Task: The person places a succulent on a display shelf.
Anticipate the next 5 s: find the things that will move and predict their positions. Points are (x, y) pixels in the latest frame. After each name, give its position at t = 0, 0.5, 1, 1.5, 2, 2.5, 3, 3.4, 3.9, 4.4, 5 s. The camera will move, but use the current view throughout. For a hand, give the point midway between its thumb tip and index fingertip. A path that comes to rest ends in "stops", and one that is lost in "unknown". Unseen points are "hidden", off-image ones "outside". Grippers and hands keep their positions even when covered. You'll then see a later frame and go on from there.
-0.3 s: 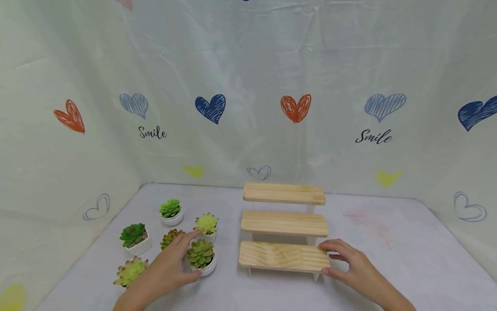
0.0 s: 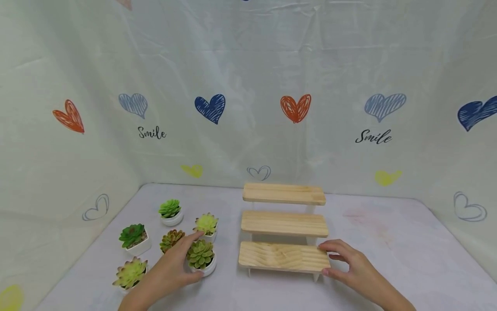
olive green succulent in round white pot: (202, 257) (202, 257) (203, 258) (203, 259) (213, 255) (247, 247) (281, 253) (294, 249) (305, 249) stops
left hand: (202, 255) (202, 257) (202, 259) (203, 259) (214, 255) (246, 247) (281, 252) (295, 250) (309, 248) (300, 248) (226, 246)

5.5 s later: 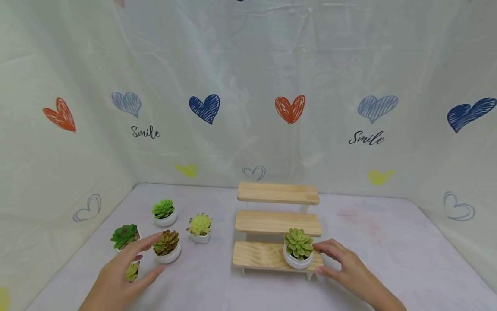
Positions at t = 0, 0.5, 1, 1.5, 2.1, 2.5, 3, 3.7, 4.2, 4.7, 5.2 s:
yellow-green red-tipped succulent in round white pot: (130, 275) (130, 275) (130, 275) (127, 278) (129, 276) (154, 260) (203, 249) (250, 251) (259, 250) stops
left hand: (159, 254) (114, 270) (117, 271) (122, 277) (125, 276) (152, 261) (206, 249) (253, 252) (258, 248) (258, 247) (250, 248)

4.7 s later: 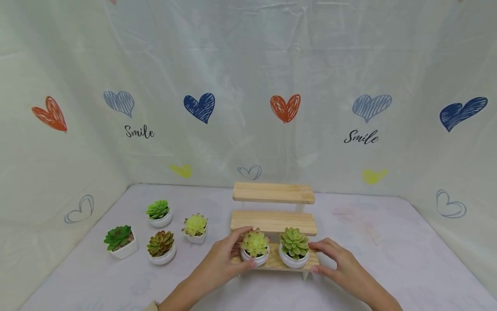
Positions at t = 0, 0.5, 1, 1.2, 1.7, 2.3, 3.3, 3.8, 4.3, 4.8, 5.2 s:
red-brown succulent in round white pot: (162, 247) (162, 247) (162, 247) (162, 247) (162, 247) (162, 247) (161, 246) (158, 239) (187, 225) (229, 213) (257, 210)
left hand: (253, 247) (245, 248) (215, 242) (202, 237) (171, 234) (154, 243) (159, 247) (158, 241) (189, 224) (229, 213) (258, 209)

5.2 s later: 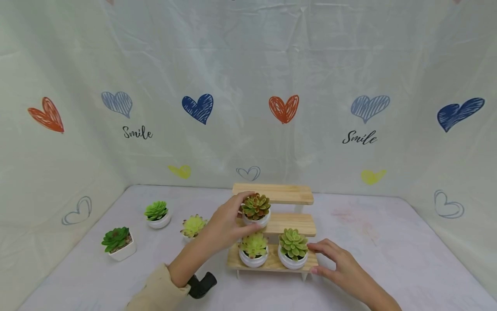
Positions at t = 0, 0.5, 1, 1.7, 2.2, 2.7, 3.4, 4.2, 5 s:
red-brown succulent in round white pot: (256, 211) (271, 214) (278, 213) (286, 212) stops
left hand: (257, 210) (270, 213) (276, 212) (286, 212) (276, 209) (228, 212) (183, 217) (186, 230) (188, 233)

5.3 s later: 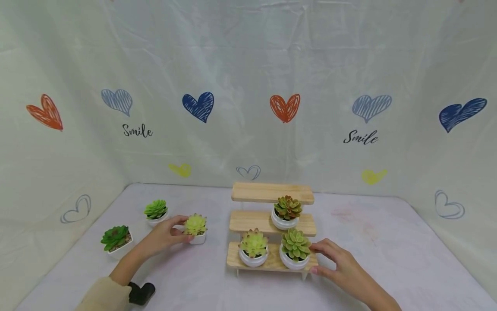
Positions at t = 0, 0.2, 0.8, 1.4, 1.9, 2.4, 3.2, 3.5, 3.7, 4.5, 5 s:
pale green succulent in square white pot: (196, 228) (196, 225) (208, 211) (231, 211) (241, 210) (249, 210) (256, 211) stops
left hand: (187, 231) (188, 228) (201, 213) (226, 213) (235, 213) (241, 214) (248, 216) (248, 215) (247, 213) (208, 213) (164, 207)

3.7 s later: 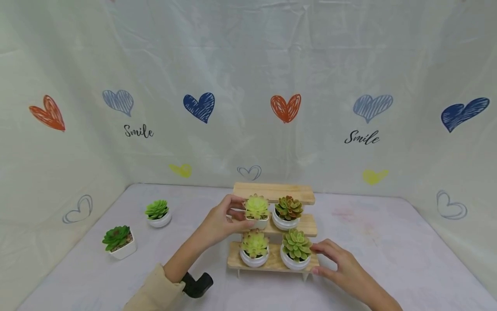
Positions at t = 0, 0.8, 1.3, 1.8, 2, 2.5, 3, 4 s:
left hand: (247, 213) (209, 213) (165, 208) (127, 214) (114, 217) (105, 230) (106, 241) (109, 237)

